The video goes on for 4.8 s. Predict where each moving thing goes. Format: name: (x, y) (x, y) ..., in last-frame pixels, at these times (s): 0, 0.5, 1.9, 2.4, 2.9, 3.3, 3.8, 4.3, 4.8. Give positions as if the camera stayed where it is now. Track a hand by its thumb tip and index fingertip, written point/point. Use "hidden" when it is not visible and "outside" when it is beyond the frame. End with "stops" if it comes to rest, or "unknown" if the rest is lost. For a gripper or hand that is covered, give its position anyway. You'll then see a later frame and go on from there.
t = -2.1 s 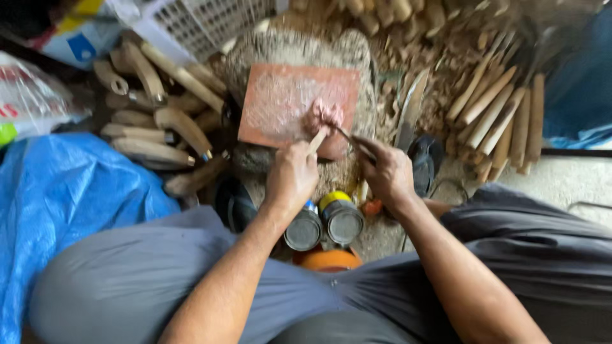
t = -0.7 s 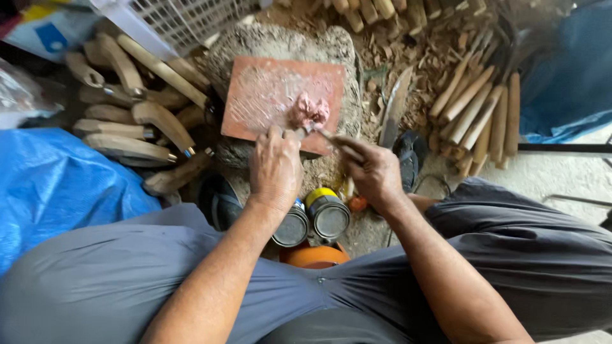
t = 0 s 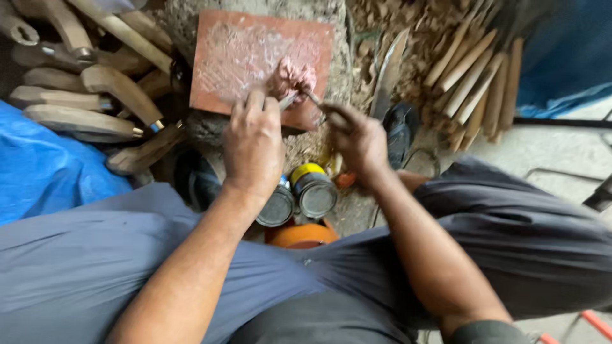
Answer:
pale wooden spatula stick: (285, 103) hidden (285, 107) (285, 101) (285, 106) (279, 111) (276, 113) (279, 113) (282, 114)
darker wooden mixing stick: (327, 110) (325, 111) (325, 105) (322, 106) (326, 110) (316, 126) (321, 111) stops
left hand: (267, 117)/(272, 111) (264, 115)/(276, 109) (269, 120)/(279, 112) (266, 117)/(275, 105) (269, 126)/(274, 114) (265, 122)/(263, 119) (268, 122)/(265, 113) (273, 124)/(264, 122) (268, 127)/(270, 127)

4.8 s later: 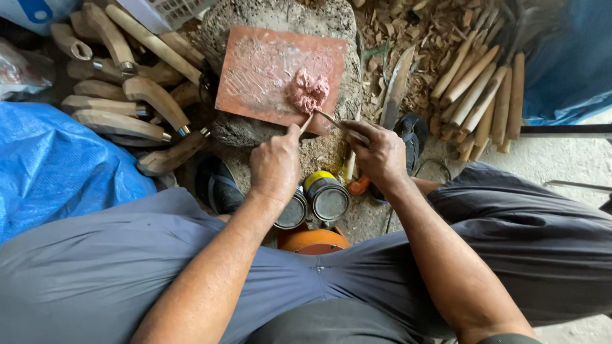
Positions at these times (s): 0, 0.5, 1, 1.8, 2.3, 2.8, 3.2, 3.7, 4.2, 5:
pale wooden spatula stick: (303, 128) (300, 129) (299, 135) (308, 141) (312, 134) (293, 139) (295, 136) (294, 134) (294, 131) (298, 130)
darker wooden mixing stick: (341, 126) (341, 128) (343, 131) (315, 144) (319, 138) (337, 137) (338, 132) (338, 135) stops
left hand: (290, 140)/(292, 140) (295, 137)/(288, 134) (295, 145)/(285, 142) (305, 145)/(316, 150) (306, 147)/(312, 138) (292, 143)/(287, 138) (292, 140)/(289, 138) (294, 138)/(290, 134) (294, 139)/(293, 130) (295, 144)/(284, 135)
right hand: (349, 137)/(345, 122) (350, 139)/(345, 126) (348, 136)/(344, 125) (316, 160)/(313, 152) (323, 156)/(323, 153) (350, 153)/(345, 138) (348, 144)/(343, 130) stops

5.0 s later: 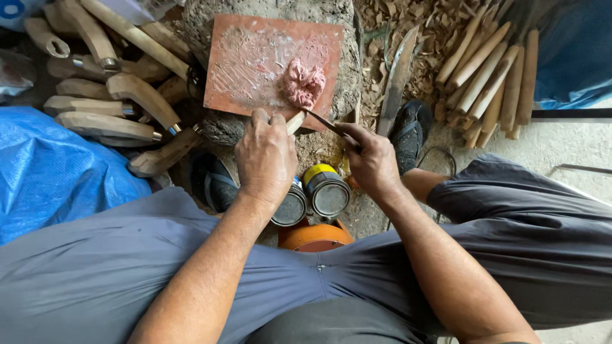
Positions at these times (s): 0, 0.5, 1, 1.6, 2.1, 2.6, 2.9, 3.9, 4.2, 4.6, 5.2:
pale wooden spatula stick: (293, 125) (295, 122) (278, 123) (250, 86) (318, 196) (298, 195) stops
darker wooden mixing stick: (335, 129) (336, 127) (341, 119) (339, 116) (340, 115) (341, 116) (336, 118) (339, 84) (338, 85) (353, 57) (357, 57)
orange tile with pink putty: (274, 71) (274, 71) (274, 71) (274, 71) (274, 71) (274, 71) (275, 70) (286, 28) (285, 27) outside outside
rough gray block: (273, 67) (273, 67) (273, 67) (273, 67) (273, 67) (273, 67) (273, 67) (274, 62) (272, 64) (285, 34) (290, 28)
left hand: (292, 139)/(280, 129) (281, 126)/(282, 118) (261, 131)/(265, 118) (251, 98)/(238, 95) (307, 197)/(306, 194) (272, 131)/(267, 119) (252, 114)/(208, 67) (204, 63)/(198, 72) (199, 76)/(205, 91) (218, 58)/(215, 69) (220, 44)/(228, 62)
right hand: (345, 137)/(339, 123) (346, 135)/(342, 122) (351, 127)/(346, 117) (350, 126)/(351, 114) (346, 125)/(346, 112) (348, 124)/(344, 112) (342, 123)/(338, 113) (343, 99)/(344, 85) (344, 100)/(345, 85) (358, 71)/(359, 59) (357, 68)/(360, 55)

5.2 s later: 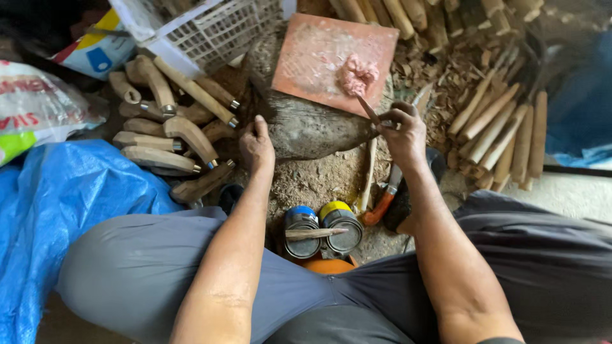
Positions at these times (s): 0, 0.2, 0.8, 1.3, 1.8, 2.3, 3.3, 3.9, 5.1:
darker wooden mixing stick: (373, 117) (369, 115) (358, 120) (365, 120) (363, 126) stops
orange tile with pink putty: (336, 65) (327, 68) (319, 70) (321, 69) (317, 69) (310, 78) (304, 96) (306, 88) (322, 80)
rough gray block: (318, 96) (312, 100) (305, 107) (310, 107) (305, 114) (301, 117) (295, 128) (297, 123) (309, 111)
small wood chip: hidden hidden hidden hidden hidden hidden hidden (480, 74) (315, 182)
left hand: (258, 101)/(263, 114) (259, 107)/(255, 115) (255, 121)/(246, 120) (246, 145)/(257, 153) (249, 135)/(267, 137) (247, 142)/(265, 139) (242, 156)/(258, 151) (247, 149)/(262, 143) (242, 138)/(257, 136)
right hand: (373, 123)/(376, 112) (371, 123)/(373, 111) (361, 123)/(362, 113) (366, 124)/(376, 110) (399, 141)/(404, 140) (462, 109)/(466, 98) (469, 68)/(471, 64) (467, 60)/(467, 58) (299, 166)/(308, 161)

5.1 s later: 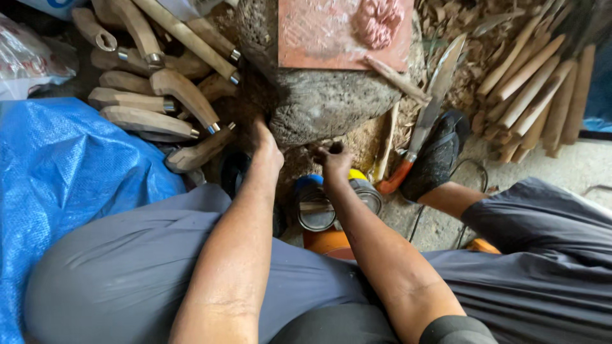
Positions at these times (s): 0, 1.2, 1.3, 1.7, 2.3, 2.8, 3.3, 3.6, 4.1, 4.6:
pale wooden spatula stick: (316, 207) (316, 207) (316, 207) (316, 207) (316, 207) (316, 207) (345, 201) (352, 199) hidden hidden
rough gray block: (327, 62) (327, 64) (326, 65) (331, 64) (339, 60) (344, 65) stops
curved sickle with pale wooden handle: (396, 103) (396, 103) (396, 103) (396, 103) (396, 103) (396, 103) (396, 103) (396, 103) (402, 98) (449, 79)
left hand: (246, 96)/(264, 93) (250, 97)/(269, 97) (248, 96)/(267, 96) (239, 95)/(252, 100) (259, 84)/(255, 87) (250, 86)/(229, 88) (334, 192)/(333, 187) (358, 185)/(355, 169) (366, 187)/(361, 169) (366, 185)/(361, 170)
right hand: (312, 129)/(322, 124) (296, 126)/(295, 126) (298, 121)/(298, 120) (296, 127)/(294, 125) (399, 124)/(400, 120) (447, 89)/(452, 85) (418, 131)/(419, 122) (376, 134)/(399, 121) (370, 136)/(393, 127) (420, 119)/(415, 125)

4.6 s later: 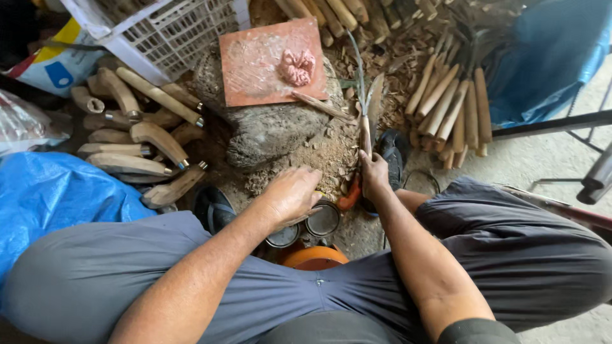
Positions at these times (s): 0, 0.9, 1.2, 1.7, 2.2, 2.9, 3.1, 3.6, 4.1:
curved sickle with pale wooden handle: (364, 105) (195, 96) (163, 73) (160, 65) (127, 79) (115, 113) (112, 113) (139, 90) (199, 77)
machete with orange handle: (373, 129) (373, 129) (366, 141) (369, 140) (380, 127) (269, 162) (275, 159) (367, 146) (340, 151)
left hand: (316, 197)/(311, 185) (157, 65)/(192, 63) (146, 59)/(191, 65) (142, 55)/(191, 59) (111, 52)/(165, 102) (112, 82)/(174, 121) (102, 86)/(165, 117) (145, 73)/(182, 81) (218, 79)/(227, 64)
right hand: (357, 141)/(356, 148) (295, 188)/(295, 174) (357, 149)/(371, 143) (355, 157)/(379, 146) (361, 169)/(359, 168) (320, 239)/(316, 214) (323, 241)/(320, 224) (359, 145)/(357, 151) (357, 158)/(365, 159)

